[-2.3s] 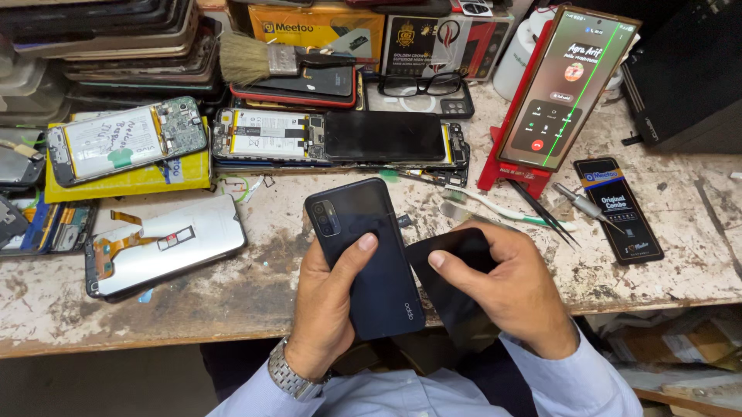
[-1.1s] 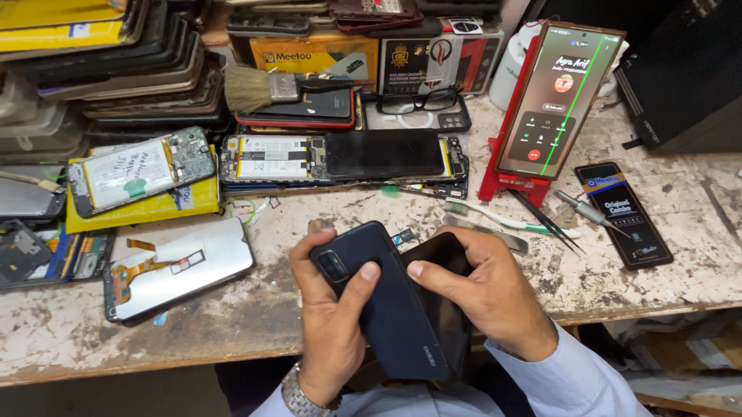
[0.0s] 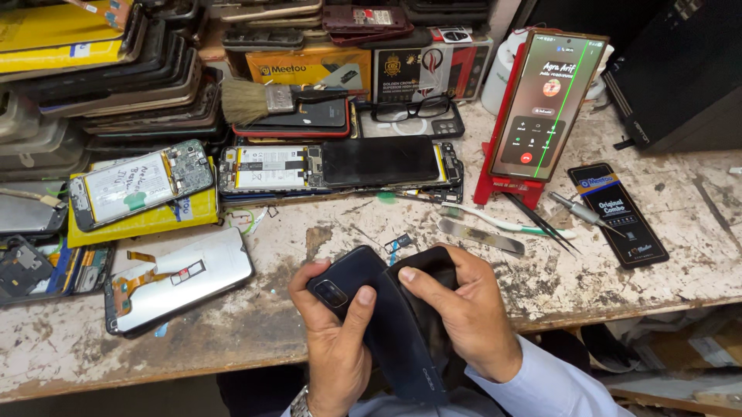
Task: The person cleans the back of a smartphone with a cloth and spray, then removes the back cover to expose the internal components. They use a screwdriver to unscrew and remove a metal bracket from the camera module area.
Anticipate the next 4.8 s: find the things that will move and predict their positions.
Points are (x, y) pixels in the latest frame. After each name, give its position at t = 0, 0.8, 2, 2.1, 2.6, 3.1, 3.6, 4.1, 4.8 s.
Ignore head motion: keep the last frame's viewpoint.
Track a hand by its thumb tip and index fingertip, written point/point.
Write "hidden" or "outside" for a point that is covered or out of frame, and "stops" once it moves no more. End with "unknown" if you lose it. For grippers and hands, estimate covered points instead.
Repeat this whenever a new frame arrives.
Oppo smartphone body: (377, 327) (371, 297) (381, 241) (381, 243) (379, 235) (377, 235) (376, 237) (375, 238) (369, 242)
dark blue Oppo back cover: (377, 327) (371, 297) (381, 241) (381, 243) (379, 235) (377, 235) (376, 237) (375, 238) (369, 242)
thin black flexible sheet: (429, 313) (442, 299) (460, 263) (461, 264) (453, 298) (441, 302) (442, 305) (435, 316) (429, 313)
left hand: (366, 293)/(325, 261) (351, 271)/(312, 241) (351, 257)/(339, 235) (353, 260)/(338, 239) (353, 255)/(334, 236) (353, 259)/(328, 240) (353, 259)/(326, 243) (352, 262)/(326, 246) (348, 263)/(321, 246)
right hand: (407, 275)/(402, 271) (414, 277)/(409, 266) (464, 205)/(449, 201) (463, 207)/(449, 205) (429, 239)/(424, 229) (410, 256)/(406, 250) (411, 260)/(405, 252) (405, 266)/(400, 262) (402, 267)/(400, 249)

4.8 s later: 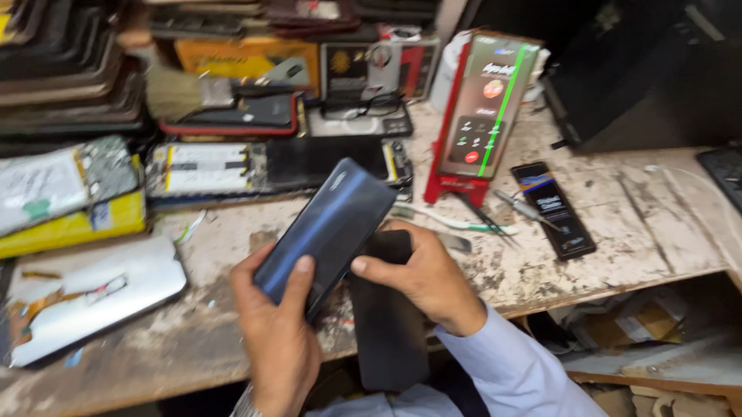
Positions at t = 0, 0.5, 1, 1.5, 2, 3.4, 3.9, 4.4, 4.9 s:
Oppo smartphone body: (325, 241) (325, 241) (335, 229) (314, 270) (309, 274) (323, 281) (313, 277) (317, 284) (296, 293)
dark blue Oppo back cover: (325, 241) (325, 241) (335, 229) (314, 270) (309, 274) (323, 281) (313, 277) (317, 284) (296, 293)
thin black flexible sheet: (388, 310) (386, 302) (400, 284) (399, 280) (400, 271) (402, 265) (404, 287) (406, 291) (396, 290)
left hand: (302, 264)/(272, 248) (303, 274)/(276, 241) (327, 288)/(288, 235) (334, 284)/(265, 218) (328, 283)/(249, 216) (333, 284)/(314, 266) (325, 279)/(303, 266) (327, 283)/(308, 268) (309, 292)/(280, 273)
right hand: (359, 265)/(357, 247) (367, 267)/(358, 253) (369, 246)/(366, 250) (358, 260)/(360, 267) (368, 246)/(366, 252) (370, 252)/(375, 261) (362, 283)/(364, 288) (364, 295)/(380, 301) (347, 280)/(348, 253)

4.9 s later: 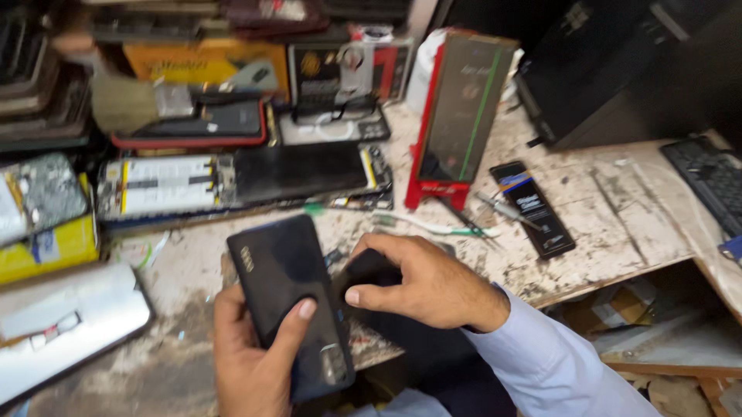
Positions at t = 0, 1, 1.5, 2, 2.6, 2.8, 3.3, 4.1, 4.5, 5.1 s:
Oppo smartphone body: (291, 307) (266, 304) (268, 306) (259, 305) (271, 302) (273, 301) (275, 310) (292, 314) (305, 318) (316, 319)
dark blue Oppo back cover: (291, 307) (266, 304) (268, 306) (259, 305) (271, 302) (273, 301) (275, 310) (292, 314) (305, 318) (316, 319)
thin black flexible sheet: (400, 307) (377, 304) (377, 304) (377, 304) (377, 304) (377, 304) (377, 304) (400, 331) (418, 330) (419, 334)
clear spray bottle with white nozzle: hidden (558, 78) (555, 85) (551, 184) (403, 282) (456, 261) (545, 94) (527, 121) stops
left hand: (304, 307)/(273, 285) (272, 297)/(252, 276) (276, 299)/(250, 280) (265, 301)/(240, 272) (280, 301)/(254, 274) (278, 303)/(252, 276) (285, 305)/(253, 281) (303, 315)/(275, 283) (322, 326)/(309, 285) (330, 323)/(319, 290)
right hand: (348, 299)/(348, 268) (535, 88)/(593, 38) (551, 73)/(600, 22) (528, 191)/(577, 134) (389, 321)/(366, 261) (428, 294)/(437, 229) (523, 89)/(575, 59) (364, 314)/(346, 293) (362, 315)/(361, 305) (366, 322)/(370, 312)

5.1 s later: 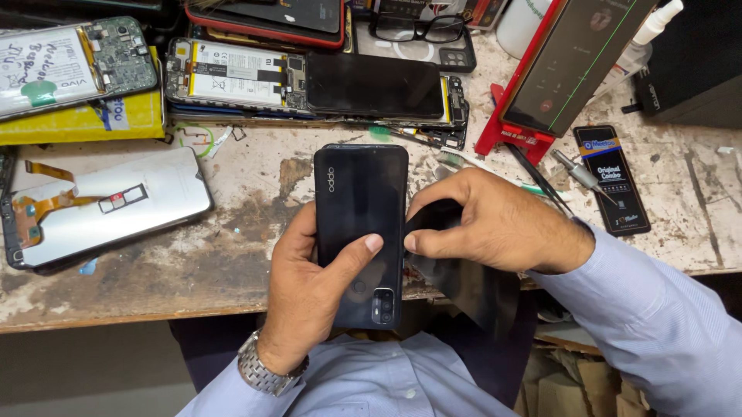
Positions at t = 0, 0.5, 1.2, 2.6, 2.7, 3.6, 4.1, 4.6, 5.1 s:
Oppo smartphone body: (361, 236) (361, 234) (355, 225) (322, 188) (318, 189) (305, 192) (302, 194) (298, 198) (303, 173)
dark blue Oppo back cover: (361, 236) (361, 234) (355, 225) (322, 188) (318, 189) (305, 192) (302, 194) (298, 198) (303, 173)
thin black flexible sheet: (461, 269) (457, 283) (449, 317) (447, 277) (438, 285) (405, 300) (394, 321) (390, 327) (409, 323)
left hand: (375, 242)/(366, 209) (373, 236)/(363, 214) (367, 225)/(357, 206) (325, 181)/(325, 166) (321, 179)/(319, 163) (305, 192)/(295, 171) (302, 198)/(292, 177) (299, 206)/(279, 176) (306, 199)/(297, 170)
right hand: (411, 247)/(412, 241) (410, 260)/(413, 252) (410, 296)/(413, 296) (406, 249)/(406, 249) (402, 254)/(404, 255) (385, 258)/(388, 262) (374, 272)/(375, 279) (364, 281)/(366, 281) (382, 253)/(380, 249)

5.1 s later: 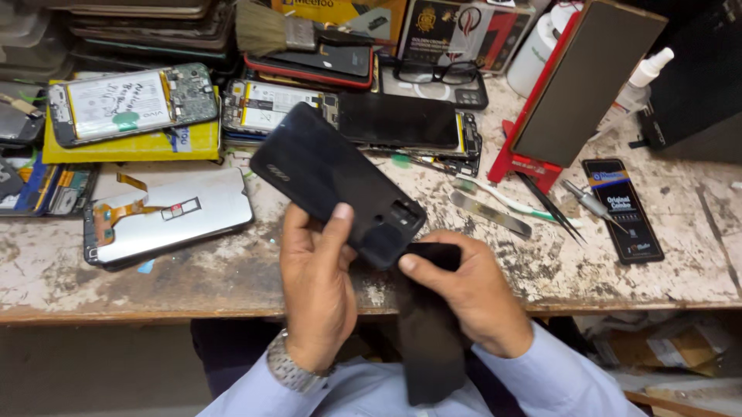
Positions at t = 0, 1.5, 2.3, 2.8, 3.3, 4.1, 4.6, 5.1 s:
Oppo smartphone body: (337, 186) (292, 168) (386, 236) (371, 195) (380, 236) (375, 288) (385, 287) (369, 283)
dark blue Oppo back cover: (337, 186) (292, 168) (394, 237) (375, 194) (380, 239) (378, 295) (388, 293) (375, 290)
thin black flexible sheet: (429, 322) (497, 225) (444, 314) stops
left hand: (340, 208)/(332, 184) (340, 205)/(288, 148) (377, 289)/(382, 199) (315, 222)/(254, 135) (343, 236)/(320, 186) (224, 244)/(375, 183) (282, 246)/(380, 182) (309, 233)/(392, 187)
right hand: (404, 262)/(402, 259) (457, 167)/(495, 120) (428, 204)/(415, 174) (433, 189)/(422, 167) (426, 251)/(439, 226) (410, 245)/(402, 239) (413, 238)/(417, 238) (402, 242)/(390, 194)

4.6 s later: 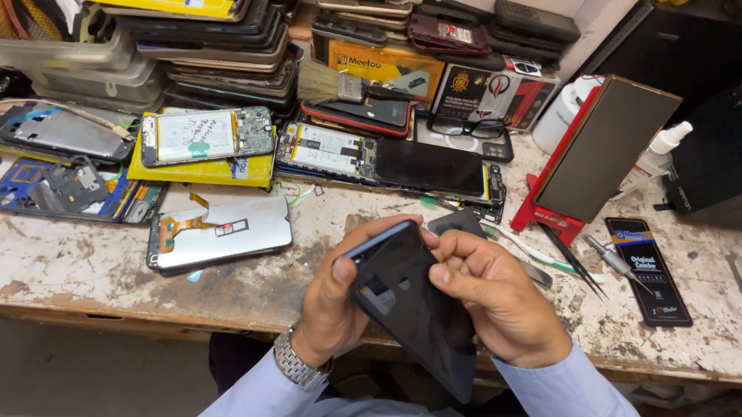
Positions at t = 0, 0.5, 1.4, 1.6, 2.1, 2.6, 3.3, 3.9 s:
Oppo smartphone body: (412, 307) (400, 299) (372, 321) (370, 317) (366, 318) (365, 318) (358, 312) (292, 305)
dark blue Oppo back cover: (414, 313) (406, 304) (398, 344) (390, 345) (373, 336) (367, 330) (384, 323) (441, 247)
left hand: (338, 258)/(413, 218) (358, 250)/(423, 223) (393, 250)/(432, 267) (390, 250)/(418, 263) (388, 256)/(409, 249) (381, 251)/(391, 243) (371, 248)/(379, 243) (285, 239)/(298, 231)
right hand: (438, 269)/(441, 269) (430, 266)/(424, 225) (432, 291)/(431, 275) (425, 283)/(422, 267) (405, 273)/(399, 253) (394, 268)/(392, 250) (418, 263)/(400, 263) (494, 210)/(467, 201)

